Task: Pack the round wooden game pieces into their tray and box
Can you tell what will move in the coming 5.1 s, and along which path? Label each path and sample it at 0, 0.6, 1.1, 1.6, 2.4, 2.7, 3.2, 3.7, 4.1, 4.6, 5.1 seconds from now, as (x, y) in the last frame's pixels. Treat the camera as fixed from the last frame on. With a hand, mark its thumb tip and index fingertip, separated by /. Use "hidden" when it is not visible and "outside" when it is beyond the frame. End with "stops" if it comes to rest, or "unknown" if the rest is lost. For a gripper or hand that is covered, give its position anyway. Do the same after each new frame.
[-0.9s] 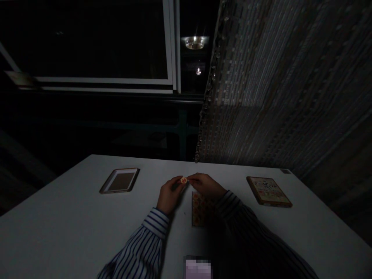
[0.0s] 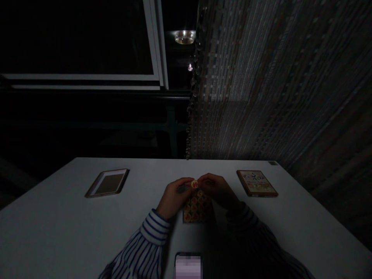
left hand: (196, 188)/(196, 181) (198, 179)/(201, 181) (200, 181)/(202, 181) (201, 183)/(202, 183) (198, 180)/(198, 180) (198, 181)/(199, 181) (198, 180)/(201, 181) (199, 181)/(201, 183) (198, 179)/(200, 182) (198, 178)/(200, 181) (201, 182)/(200, 180)

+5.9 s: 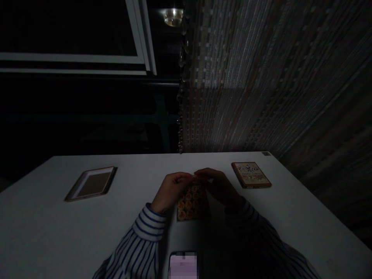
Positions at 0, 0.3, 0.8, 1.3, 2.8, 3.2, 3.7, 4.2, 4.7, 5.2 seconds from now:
round wooden game piece: (194, 177) (195, 178) (195, 177) (195, 177) (197, 178) (199, 180) (201, 182) (202, 184) (201, 186) hidden
left hand: (194, 179)/(196, 179) (194, 178)/(197, 179) (194, 178)/(198, 178) (194, 177)/(197, 177) (177, 187)/(177, 185) (177, 192)/(178, 187) stops
right hand: (198, 179)/(194, 175) (197, 184)/(194, 175) (199, 178)/(195, 176) (198, 185)/(193, 173) (199, 182)/(196, 175) (200, 184)/(197, 179) (202, 183)/(200, 184) (203, 186)/(201, 183) (202, 188)/(201, 185) (202, 188)/(201, 187)

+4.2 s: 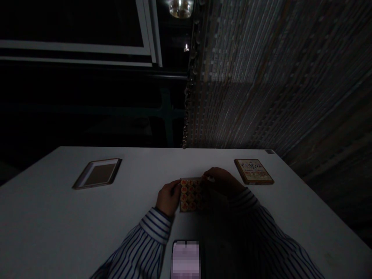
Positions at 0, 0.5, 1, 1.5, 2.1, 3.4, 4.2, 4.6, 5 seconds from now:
left hand: (180, 185)/(181, 181) (180, 185)/(181, 181) (180, 185)/(181, 181) (180, 185)/(181, 181) (180, 185)/(182, 181) (180, 185)/(181, 181) (182, 187)/(183, 182) (200, 203)/(203, 193) (203, 204)/(205, 193)

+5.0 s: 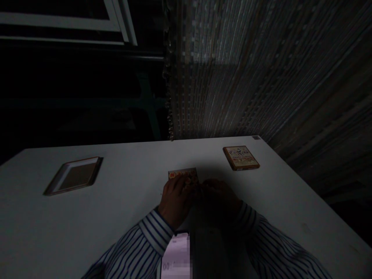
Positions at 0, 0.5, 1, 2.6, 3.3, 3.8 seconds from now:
left hand: (191, 195)/(194, 184) (192, 195)/(194, 185) (191, 196)/(194, 185) (177, 197)/(174, 179) (170, 206)/(168, 187) (169, 205)/(169, 188)

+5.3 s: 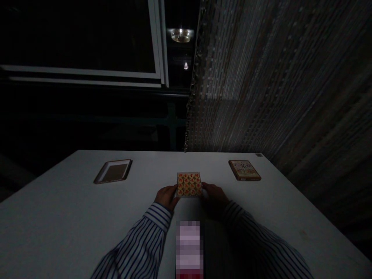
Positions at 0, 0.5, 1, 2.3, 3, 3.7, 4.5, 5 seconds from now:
open box base with white interior: (113, 171) (113, 171) (113, 171) (115, 171) (115, 171) (119, 165) (152, 175) (173, 179)
left hand: (177, 197)/(178, 185) (167, 194)/(166, 183) (133, 186)/(131, 180) (97, 179)/(95, 177) (99, 176)/(99, 174) (100, 173)/(98, 169) (131, 177)/(130, 172) (153, 176)/(153, 170)
right hand: (201, 195)/(199, 184) (205, 184)/(203, 176) (168, 173)/(168, 171) (124, 172)/(125, 173) (123, 171)/(118, 172) (130, 172)/(125, 169) (175, 169)/(173, 165) (190, 171)/(187, 167)

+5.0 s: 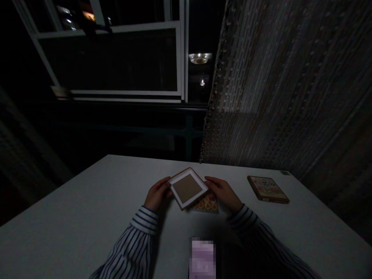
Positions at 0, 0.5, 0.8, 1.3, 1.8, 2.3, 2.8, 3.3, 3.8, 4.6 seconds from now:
left hand: (170, 183)/(170, 178) (177, 183)/(175, 178) (180, 188)/(177, 181) (177, 188)/(176, 181) (179, 187)/(180, 182) (179, 188)/(177, 184) (185, 197)/(181, 184) (184, 194)/(181, 185) (180, 192)/(179, 184) (178, 191)/(174, 181)
right hand: (206, 182)/(203, 178) (210, 183)/(205, 178) (209, 185)/(204, 180) (208, 194)/(205, 176) (208, 194)/(203, 186) (210, 193)/(205, 183) (209, 191)/(205, 182) stops

